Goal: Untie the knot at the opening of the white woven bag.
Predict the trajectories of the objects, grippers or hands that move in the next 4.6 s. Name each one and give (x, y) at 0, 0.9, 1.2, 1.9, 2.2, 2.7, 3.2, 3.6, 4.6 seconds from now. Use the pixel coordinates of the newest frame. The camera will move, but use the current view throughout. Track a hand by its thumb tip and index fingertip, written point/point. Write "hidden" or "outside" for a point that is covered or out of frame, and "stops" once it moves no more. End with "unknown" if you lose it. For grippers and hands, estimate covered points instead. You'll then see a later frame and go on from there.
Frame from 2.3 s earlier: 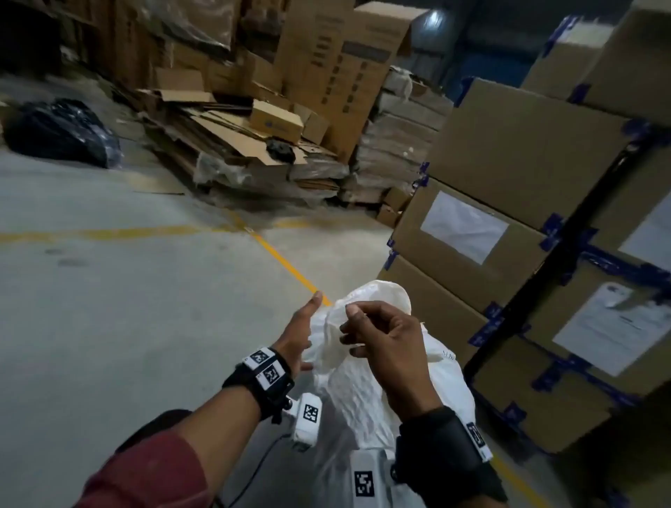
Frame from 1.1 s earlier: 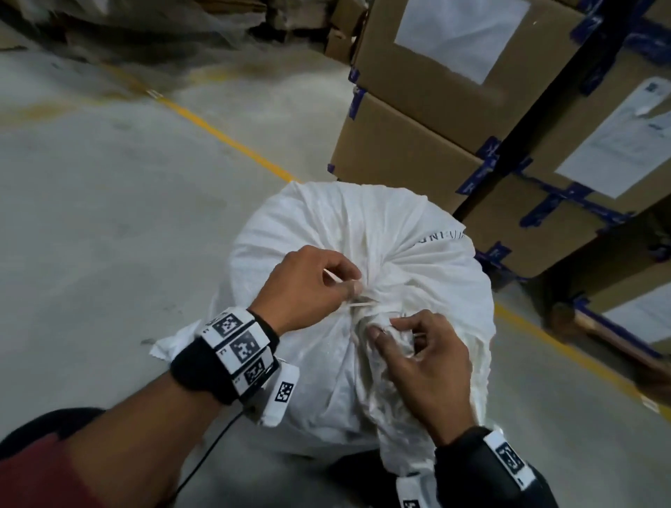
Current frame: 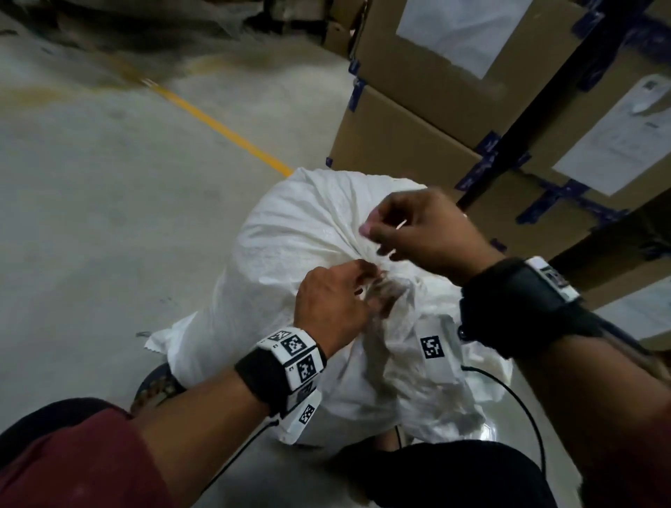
white woven bag: (320, 309) (331, 303) (332, 305) (334, 307) stops
white zip tie: (379, 278) (382, 268) (383, 269) (392, 250) (395, 244) (397, 233) (400, 228) (400, 226) (512, 197)
left hand: (395, 290)/(377, 272) (379, 272)/(379, 270) (382, 271)/(381, 269) (393, 261)/(390, 260) (389, 256)/(386, 257) (392, 246)/(387, 248) (393, 243)/(389, 242) (391, 238)/(388, 240) (404, 278)/(427, 208)
right hand: (362, 225)/(371, 232) (395, 269)/(391, 236) (396, 274)/(379, 235) (401, 249)/(388, 238) (416, 237)/(413, 231) (432, 215)/(432, 208) (423, 218)/(399, 209) (423, 224)/(417, 198) (515, 214)/(515, 203)

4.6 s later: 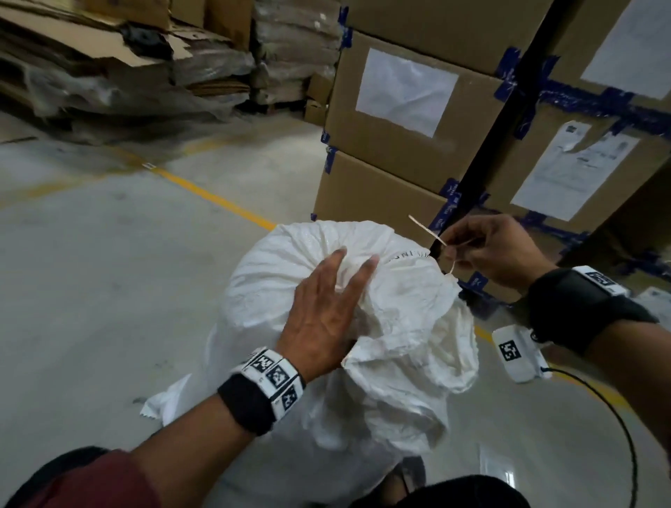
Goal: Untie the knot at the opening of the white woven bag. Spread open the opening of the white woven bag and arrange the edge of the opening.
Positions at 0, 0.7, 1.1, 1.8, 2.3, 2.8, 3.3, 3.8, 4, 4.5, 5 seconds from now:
white woven bag: (325, 356) (313, 349) (321, 332) (316, 349) (316, 349) (316, 349) (316, 349) (316, 349) (316, 349) (318, 352) (340, 334)
white zip tie: (440, 240) (420, 283) (488, 314) (670, 467) (584, 507) hidden hidden hidden hidden hidden hidden
left hand: (357, 317)/(367, 256) (286, 239)/(273, 226) (283, 357)/(283, 345) (524, 391)/(560, 380) (466, 458)/(480, 452) (436, 481)/(444, 468) (500, 470)/(500, 458) (595, 255)/(582, 255) (479, 93)/(474, 90) (311, 237)/(218, 232) (409, 8)/(423, 33)
right hand: (446, 254)/(443, 245) (421, 289)/(422, 284) (488, 337)/(489, 328) (643, 460)/(653, 458) (561, 495)/(571, 495) outside (513, 454)/(507, 451) (555, 249)/(545, 246) (481, 152)/(475, 156) (341, 223)/(299, 169) (419, 0)/outside

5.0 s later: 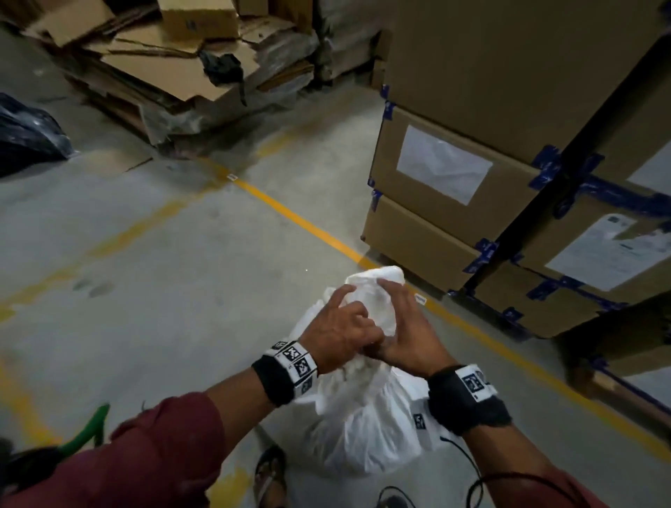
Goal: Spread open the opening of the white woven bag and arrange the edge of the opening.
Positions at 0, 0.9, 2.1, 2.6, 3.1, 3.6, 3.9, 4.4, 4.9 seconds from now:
white woven bag: (362, 382) (373, 382) (363, 364) (361, 362) (378, 332) (354, 353) (358, 344) (364, 348) (345, 351)
left hand: (359, 334)/(369, 343) (346, 342)/(374, 324) (317, 286)/(331, 286) (389, 329)/(329, 226) (323, 334)/(334, 323) (225, 290)/(216, 275) (470, 428)/(438, 360) (361, 366)/(330, 340) outside
right hand: (359, 347)/(381, 282) (481, 361)/(508, 324) (435, 358)/(475, 292) (453, 240)/(444, 241) (459, 273)/(463, 263) (457, 373)/(461, 337) (458, 359)/(440, 295) (514, 332)/(512, 313) (514, 500)/(434, 381)

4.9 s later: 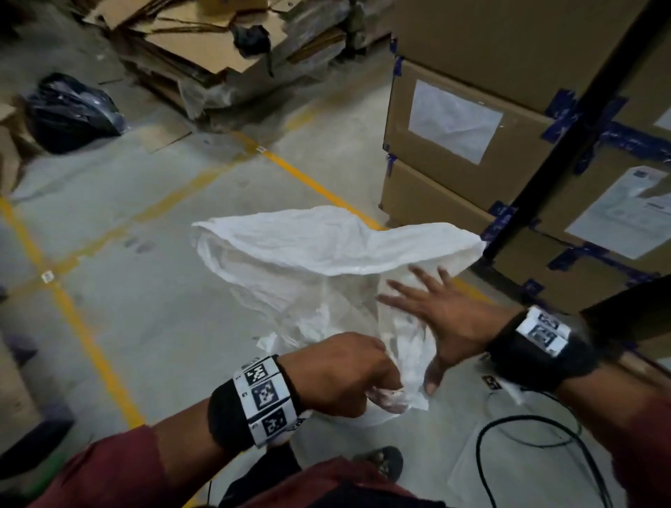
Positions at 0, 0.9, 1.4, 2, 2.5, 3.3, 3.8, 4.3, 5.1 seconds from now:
white woven bag: (341, 304) (358, 282) (334, 264) (327, 269) (311, 268) (255, 254) (285, 264) (331, 274) (301, 250)
left hand: (354, 395)/(370, 390) (250, 193)/(251, 205) (216, 201)/(205, 205) (297, 168)/(266, 119) (195, 110)/(191, 116) (201, 155)/(159, 158) (221, 182)/(218, 195) (272, 187)/(244, 212) (255, 173)/(245, 205)
right hand: (427, 396)/(378, 301) (497, 355)/(428, 338) (408, 278)/(426, 224) (480, 152)/(467, 117) (524, 229)/(500, 208) (303, 166)/(307, 171) (319, 174)/(321, 184) (370, 165)/(378, 178) (287, 141)/(329, 149)

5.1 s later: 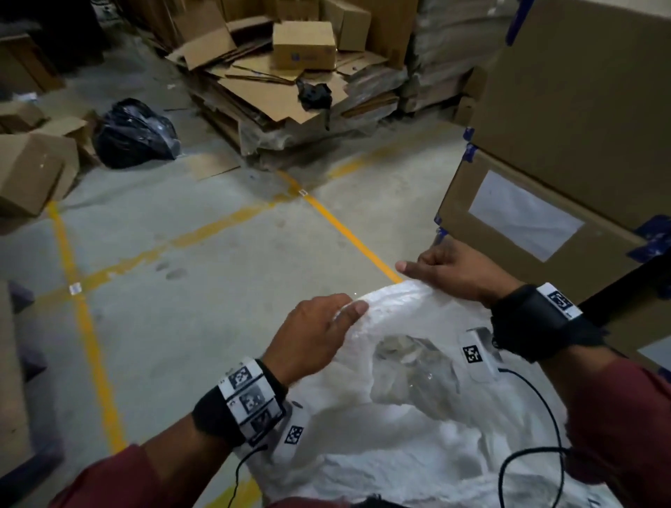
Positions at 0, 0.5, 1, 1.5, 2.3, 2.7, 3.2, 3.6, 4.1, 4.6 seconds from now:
white woven bag: (404, 403) (405, 390) (400, 405) (374, 431) (401, 473) (374, 416) (352, 394) (312, 423) (386, 483) (432, 490)
left hand: (364, 302)/(338, 326) (361, 255)/(341, 239) (348, 310)/(313, 331) (306, 336)/(294, 348) (320, 342)/(339, 340) (317, 335)/(334, 336) (284, 348)/(305, 357) (288, 427)/(308, 428) outside outside
right hand: (396, 262)/(441, 279) (375, 260)/(406, 283) (353, 259)/(348, 247) (302, 283)/(343, 301) (354, 413)/(371, 430) (306, 412)/(285, 462) (347, 454)/(345, 413) (350, 490)/(321, 489) outside outside

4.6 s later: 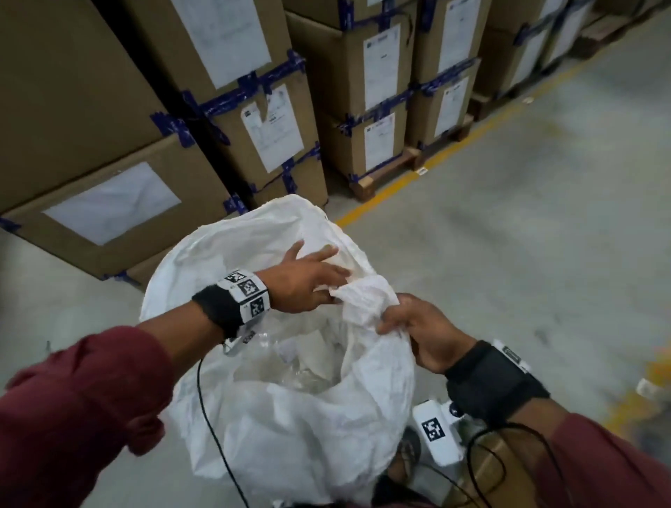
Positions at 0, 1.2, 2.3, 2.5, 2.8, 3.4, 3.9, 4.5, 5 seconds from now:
white woven bag: (285, 351) (270, 295) (267, 298) (268, 300) (258, 296) (251, 316) (249, 306) (245, 326) (240, 322)
left hand: (338, 299)/(346, 287) (324, 236)/(333, 227) (273, 230)/(271, 198) (274, 243)/(305, 221) (230, 208)/(235, 213) (221, 201)/(215, 213) (183, 233)/(175, 255) (142, 299)/(144, 301) (119, 271)/(129, 291)
right hand: (381, 329)/(352, 314) (347, 250)/(324, 246) (289, 217)/(309, 230) (283, 225)/(299, 233) (306, 201)/(319, 214) (237, 235)/(246, 242) (193, 209)/(202, 181) (170, 239)/(191, 235) (146, 289)/(153, 284)

